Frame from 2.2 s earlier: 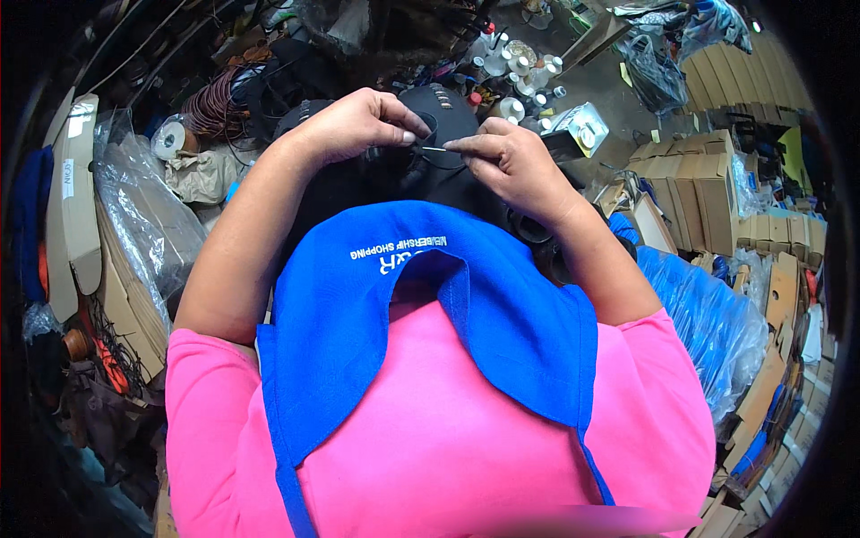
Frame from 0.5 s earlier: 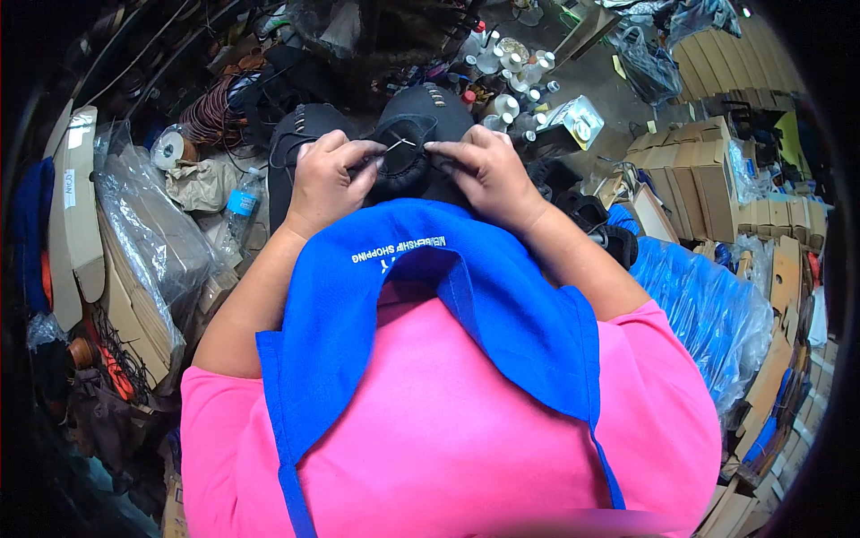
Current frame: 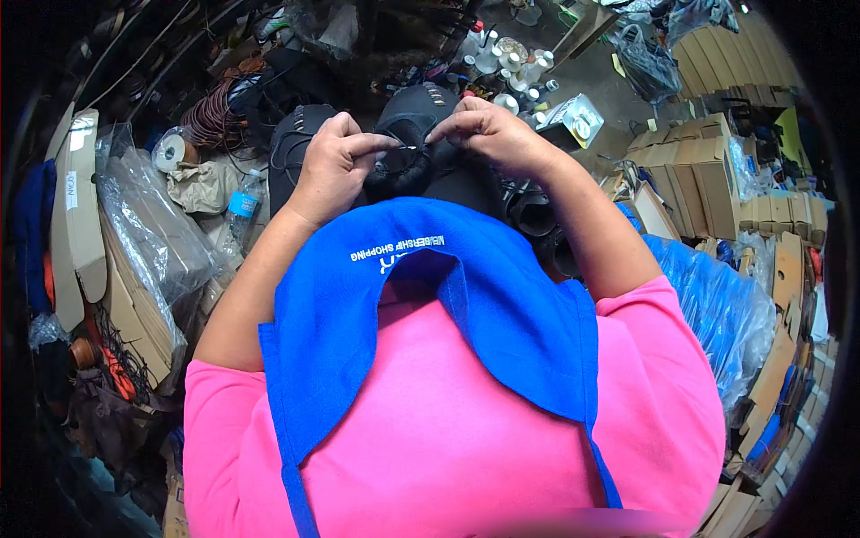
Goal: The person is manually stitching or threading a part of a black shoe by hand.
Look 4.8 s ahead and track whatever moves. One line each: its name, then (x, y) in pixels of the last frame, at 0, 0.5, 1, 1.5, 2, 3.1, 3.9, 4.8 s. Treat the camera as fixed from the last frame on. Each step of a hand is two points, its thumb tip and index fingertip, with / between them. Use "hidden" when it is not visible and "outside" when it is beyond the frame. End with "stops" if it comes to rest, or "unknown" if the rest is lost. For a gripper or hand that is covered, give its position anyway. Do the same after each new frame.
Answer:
black shoe: (400, 160) (406, 158) (406, 157) (400, 154) (410, 157) (387, 146) (392, 156) (392, 156)
black thread: (286, 148) (292, 148) (299, 147) (436, 154) (449, 138) (428, 140) (375, 135) (412, 135)
metal sewing needle: (410, 147) (407, 144) (404, 142) (396, 149) hidden (381, 144) hidden hidden
metal sewing needle: (400, 148) (413, 145) (426, 142) (433, 136) hidden hidden hidden hidden
left hand: (379, 156)/(393, 143) (389, 157)/(405, 141) (404, 154)/(405, 141) (380, 152)/(380, 144) (400, 144)/(398, 136) (364, 155)/(364, 146) (261, 186)/(263, 185) (78, 249)/(70, 237)
right hand: (455, 143)/(433, 141) (453, 156)/(429, 142) (430, 151)/(425, 140) (450, 141)/(450, 137) (479, 95)/(485, 87) (408, 87)/(408, 73) (422, 96)/(421, 99) (624, 154)/(626, 146)

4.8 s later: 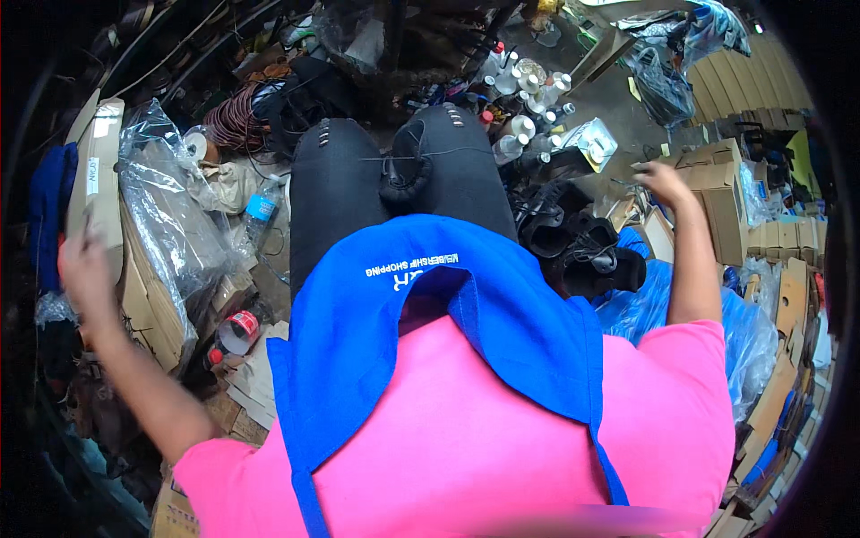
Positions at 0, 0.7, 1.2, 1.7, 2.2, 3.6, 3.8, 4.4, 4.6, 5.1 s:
black shoe: (404, 175) (404, 174) (413, 176) (415, 182) (417, 170) (406, 171) (406, 171) (402, 170) (414, 166) (435, 167)
black thread: (430, 155) (442, 154) (441, 154) (440, 155) (439, 155) (434, 156) (433, 157) (447, 155) (449, 152) (415, 144)
left hand: (95, 238)/(88, 225) (418, 155)/(415, 149) (420, 153)/(423, 149) (424, 170)/(438, 161) (408, 160)/(407, 136) (304, 102)/(314, 134) (279, 147)/(281, 135) (369, 203)/(378, 171) (396, 208)/(404, 176) (414, 202)/(409, 171)
right hand: (632, 178)/(635, 170) (451, 143)/(442, 136) (445, 164)/(440, 156) (467, 167)/(452, 168) (457, 150)/(451, 149) (521, 116)/(518, 143) (534, 150)/(518, 153) (579, 54)/(557, 87) (422, 124)/(423, 111) (449, 135)/(462, 146)

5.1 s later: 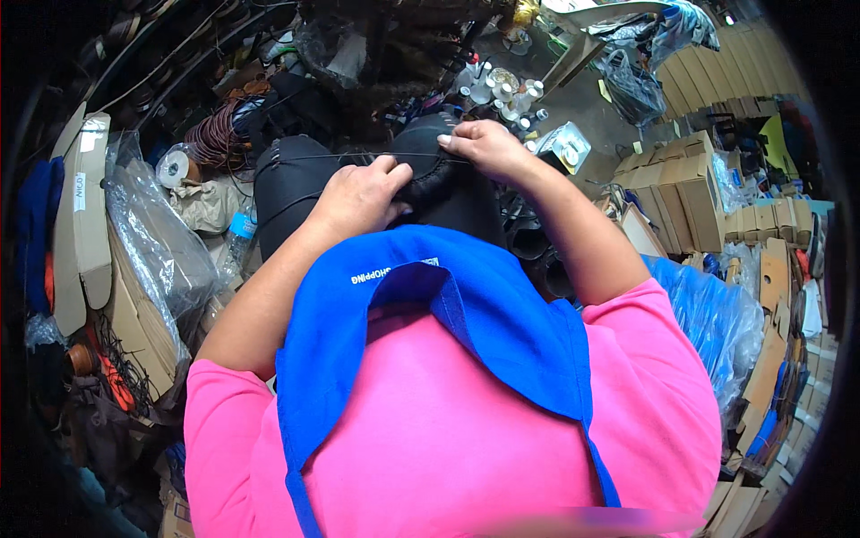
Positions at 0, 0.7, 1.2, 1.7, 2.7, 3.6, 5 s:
black shoe: (422, 178) (407, 175) (394, 175) (403, 180) (403, 179) (405, 181) (401, 175)
black thread: (403, 155) (410, 166) (437, 168) (440, 173) hidden (302, 156) (449, 171)
metal sewing needle: hidden hidden hidden hidden hidden (408, 165) (442, 154)
metal sewing needle: hidden hidden (430, 156) (432, 158) (416, 164) (418, 166) (407, 160)
left hand: (404, 212)/(398, 181) (407, 210)/(405, 184) (416, 148)/(424, 139) (408, 154)/(424, 147) (383, 140)/(401, 120) (387, 171)/(399, 157) (393, 172)/(387, 166)
right hand: (436, 145)/(448, 156) (451, 174)/(471, 182) (452, 165)/(443, 155) (451, 163)/(442, 155) (445, 168)/(438, 160) (457, 165)/(436, 162) (452, 160)/(457, 158)

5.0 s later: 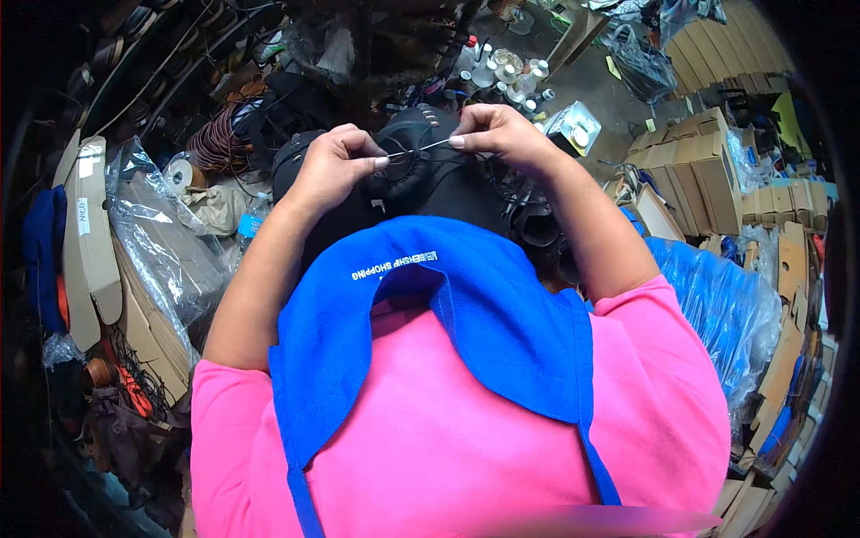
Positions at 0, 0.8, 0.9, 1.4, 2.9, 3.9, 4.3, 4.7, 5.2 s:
black thread: (443, 161) (441, 162) (431, 160) (415, 154) (419, 153) (427, 159) (427, 156) stops
metal sewing needle: (435, 144) hidden hidden hidden hidden hidden (420, 158) hidden hidden
left hand: (386, 167)/(379, 161) (394, 162)/(394, 154) (394, 164)/(394, 154) (387, 165)/(392, 155) (137, 206)/(126, 188) (413, 154)/(416, 148) (409, 161)/(422, 152) (407, 169)/(428, 159) (381, 176)/(383, 147)
right hand: (445, 150)/(451, 147) (459, 132)/(457, 122) (451, 151)/(446, 143) (448, 152)/(441, 148) (578, 188)/(573, 177) (442, 156)/(435, 150) (446, 164)/(433, 153) (451, 165)/(439, 163) (445, 151)/(442, 147)

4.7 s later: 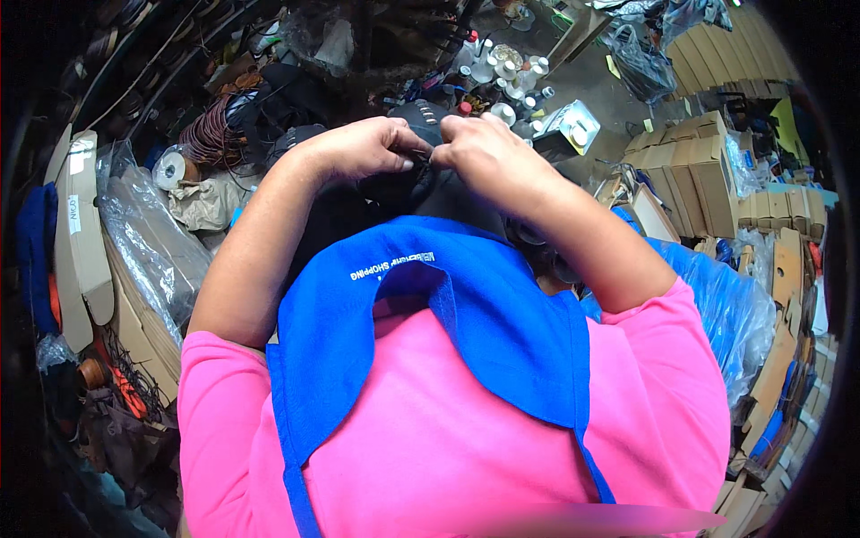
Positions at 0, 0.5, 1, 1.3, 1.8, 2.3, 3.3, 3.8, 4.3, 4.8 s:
black shoe: (400, 176) (406, 166) (392, 160) (392, 160) (396, 167) (422, 167) (404, 165) stops
black thread: (431, 150) (431, 147) (442, 139) (411, 150) (410, 150) (411, 126) (442, 175) (439, 179) (438, 171) (359, 160)
metal sewing needle: hidden hidden hidden hidden hidden hidden (448, 155) (440, 156) (433, 154) (427, 153)
left hand: (410, 165)/(432, 156) (383, 172)/(386, 142) (318, 80)/(345, 114) (302, 91)/(320, 117) (366, 198)/(375, 166) (404, 200)/(400, 171) (418, 142)/(422, 138) unknown
right hand: (456, 163)/(443, 161) (450, 149)/(446, 144) (498, 80)/(484, 101) (513, 111)/(510, 145) (413, 131)/(427, 122) (442, 138)/(460, 155) (469, 162)/(463, 152) (453, 162)/(447, 152) (456, 154)/(448, 145) (463, 161)/(447, 154)

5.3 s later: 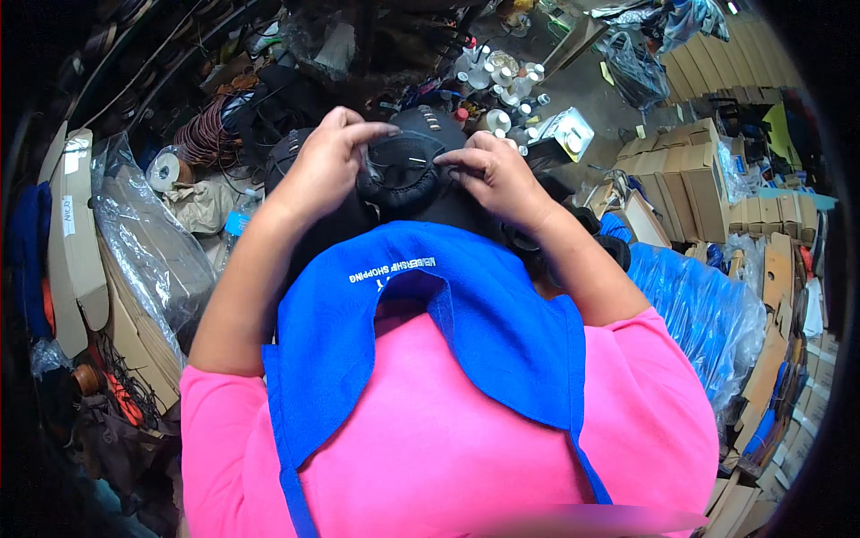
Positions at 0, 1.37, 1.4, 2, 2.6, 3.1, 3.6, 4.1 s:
black shoe: (400, 175) (410, 181) (410, 182) (408, 187) (402, 187) (408, 189) (383, 180) (383, 180)
black thread: (279, 164) (290, 164) (290, 164) (288, 168) (447, 173) (431, 165) (412, 162) (398, 165)
left hand: (357, 151)/(388, 134) (394, 175)/(408, 161) (392, 176)/(405, 161) (404, 172)/(399, 163) (401, 167)/(406, 158) (399, 169)/(397, 160) (272, 189)/(274, 184) (315, 191)/(309, 187)
right hand: (458, 178)/(441, 162) (452, 177)/(434, 162) (451, 176)/(434, 160) (434, 170)/(433, 164) (481, 172)/(482, 175) (463, 159)/(455, 152) (515, 147)/(510, 145) (493, 147)/(479, 148)

